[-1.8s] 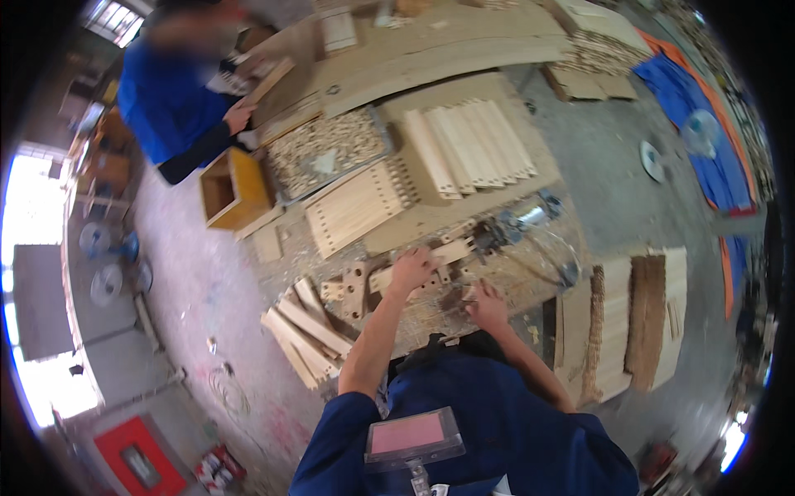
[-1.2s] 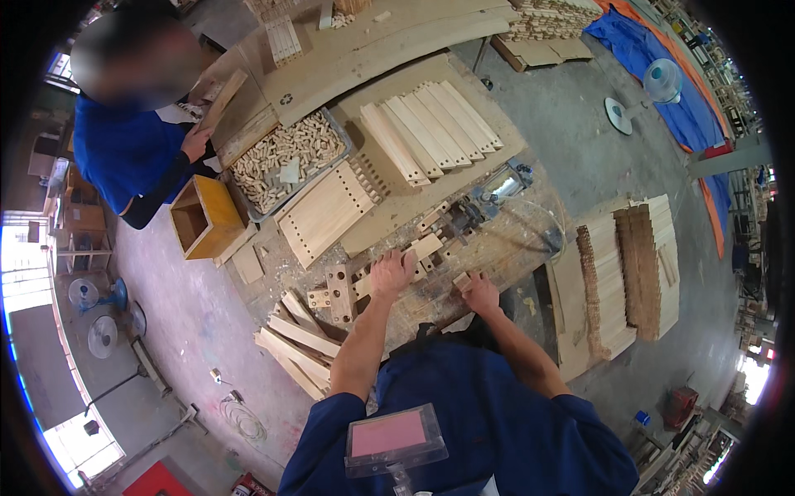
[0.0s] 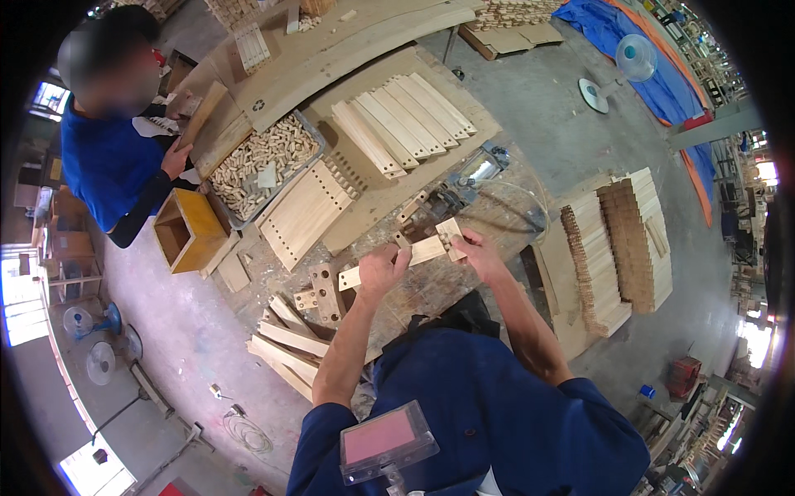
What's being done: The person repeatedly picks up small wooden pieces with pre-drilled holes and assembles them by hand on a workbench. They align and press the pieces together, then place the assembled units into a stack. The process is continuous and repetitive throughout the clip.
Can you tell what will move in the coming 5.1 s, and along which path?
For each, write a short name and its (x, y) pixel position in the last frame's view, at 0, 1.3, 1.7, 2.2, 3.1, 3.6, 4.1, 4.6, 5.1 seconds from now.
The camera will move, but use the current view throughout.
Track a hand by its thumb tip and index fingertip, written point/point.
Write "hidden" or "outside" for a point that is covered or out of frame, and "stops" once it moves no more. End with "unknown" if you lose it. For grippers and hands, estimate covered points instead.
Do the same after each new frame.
small wooden block: (452, 238) (512, 195) (532, 203) (511, 211) (487, 246) (479, 234) (468, 239) (476, 237) (492, 207)
drilled wooden slat: (393, 263) (450, 97) (444, 101) stops
drilled wooden slat: hidden hidden hidden hidden (386, 253) (382, 257) (395, 257) (405, 256) (423, 237)
left hand: (407, 249)/(397, 257) (446, 85)/(412, 78) (434, 93)/(422, 75) (334, 228)/(330, 218) (390, 250)/(378, 252) (386, 254)/(375, 258) (400, 249)/(390, 255) (418, 250)/(402, 254) (435, 228)/(419, 234)
right hand: (455, 237)/(448, 236) (512, 203)/(502, 203) (532, 215)/(524, 215) (503, 225)/(499, 226) (484, 247)/(481, 243) (483, 235)/(475, 235) (472, 233)/(463, 232) (475, 235)/(465, 235) (489, 208)/(479, 210)

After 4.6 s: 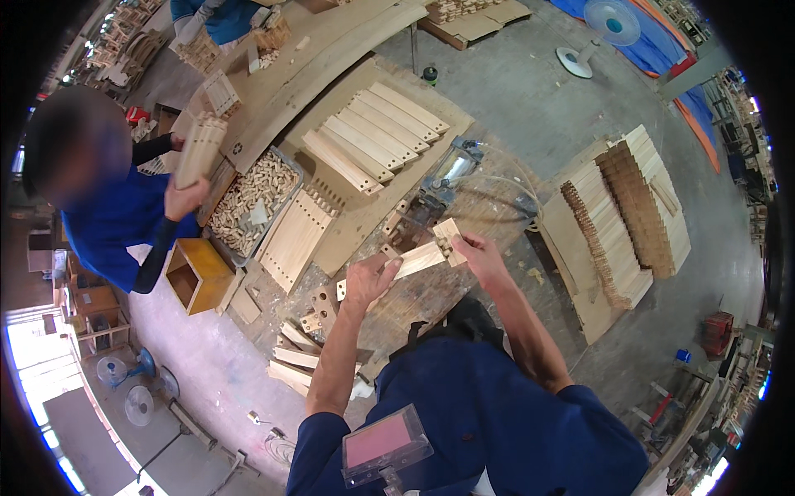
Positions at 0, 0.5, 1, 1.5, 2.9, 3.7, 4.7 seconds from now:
small wooden block: (450, 241) (463, 214) (457, 196) (464, 186) (492, 207) (478, 269) (441, 236)
drilled wooden slat: (390, 269) (403, 248) (403, 230) (414, 220) hidden hidden hidden
drilled wooden slat: hidden hidden hidden hidden (296, 248) (375, 271) (376, 267)
left hand: (400, 261)/(388, 267) (413, 237)/(401, 245) (410, 220)/(402, 228) (407, 215)/(404, 220) (301, 240)/(290, 239) (378, 259)/(374, 265) (381, 256)/(375, 265)
right hand: (454, 236)/(446, 238) (465, 206)/(456, 211) (463, 186)/(453, 193) (471, 178)/(463, 183) (497, 198)/(488, 204) (486, 261)/(476, 264) (440, 229)/(437, 230)

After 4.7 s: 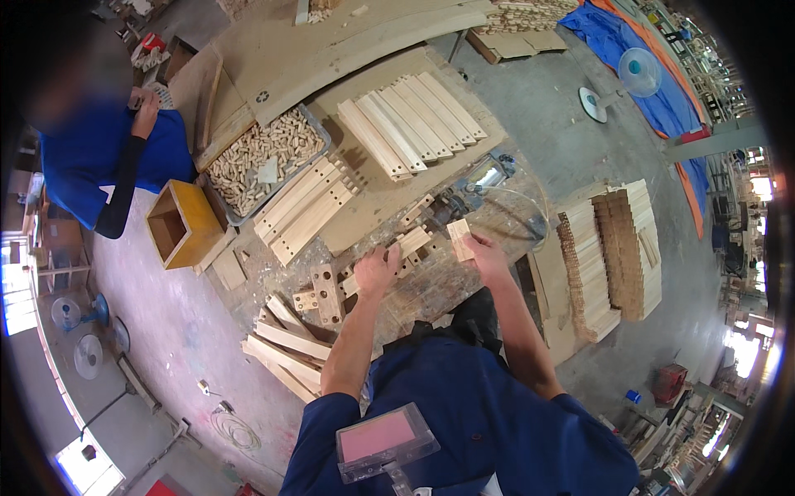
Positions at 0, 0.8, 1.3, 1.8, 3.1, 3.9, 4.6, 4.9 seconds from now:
small wooden block: (461, 239) (475, 223) (513, 217) (519, 221) (495, 249) (456, 239) (501, 208) (520, 219)
drilled wooden slat: (389, 257) (419, 246) (403, 124) (396, 122) (396, 122) (396, 122) (396, 122) hidden
drilled wooden slat: hidden hidden hidden hidden (383, 261) (399, 258) (448, 169) (415, 112)
left hand: (396, 246)/(385, 254) (428, 236)/(411, 237) (410, 118)/(386, 116) (387, 131)/(358, 119) (392, 252)/(384, 257) (413, 248)/(401, 255) (455, 171)/(425, 157) (417, 110)/(383, 109)
right hand: (463, 233)/(457, 233) (481, 218)/(474, 219) (518, 212)/(507, 213) (523, 219)/(514, 218) (498, 246)/(489, 245) (461, 234)/(454, 236) (506, 205)/(497, 205) (524, 217)/(515, 217)

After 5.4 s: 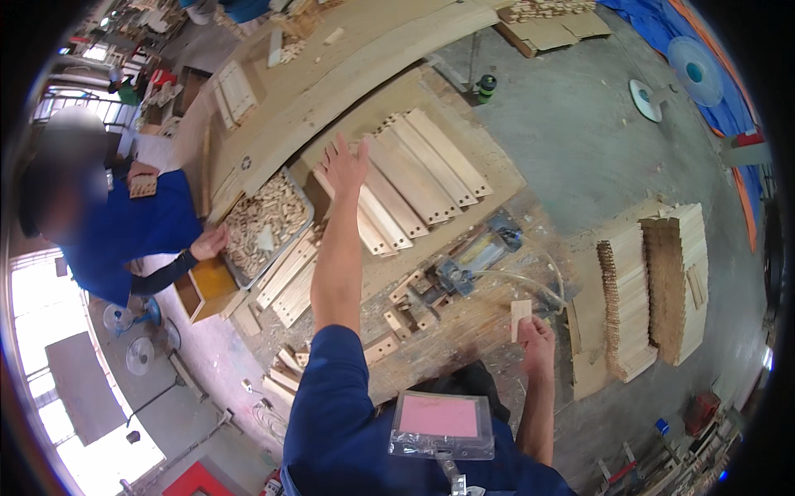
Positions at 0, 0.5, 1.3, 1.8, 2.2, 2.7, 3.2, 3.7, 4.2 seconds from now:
small wooden block: (522, 320) (500, 328) (483, 366) (479, 332) (470, 324) (451, 326) (451, 327) (446, 313) (427, 347)
drilled wooden slat: hidden (325, 294) (392, 320) (385, 328) (384, 327) (387, 337) (387, 340) (387, 330) (387, 342)
left hand: (370, 145)/(345, 137) (335, 296)/(330, 284) (413, 318)/(406, 307) (400, 321)/(387, 317) (401, 321)/(387, 318) (406, 333)/(396, 329) (409, 337)/(399, 332) (406, 324)/(399, 319) (393, 335)/(390, 332)
right hand: (528, 321)/(521, 318) (507, 328)/(501, 323) (488, 365)/(483, 360) (484, 332)/(479, 326) (475, 326)/(469, 321) (456, 324)/(453, 319) (456, 324)/(450, 322) (451, 310)/(443, 310) (433, 345)/(432, 338)

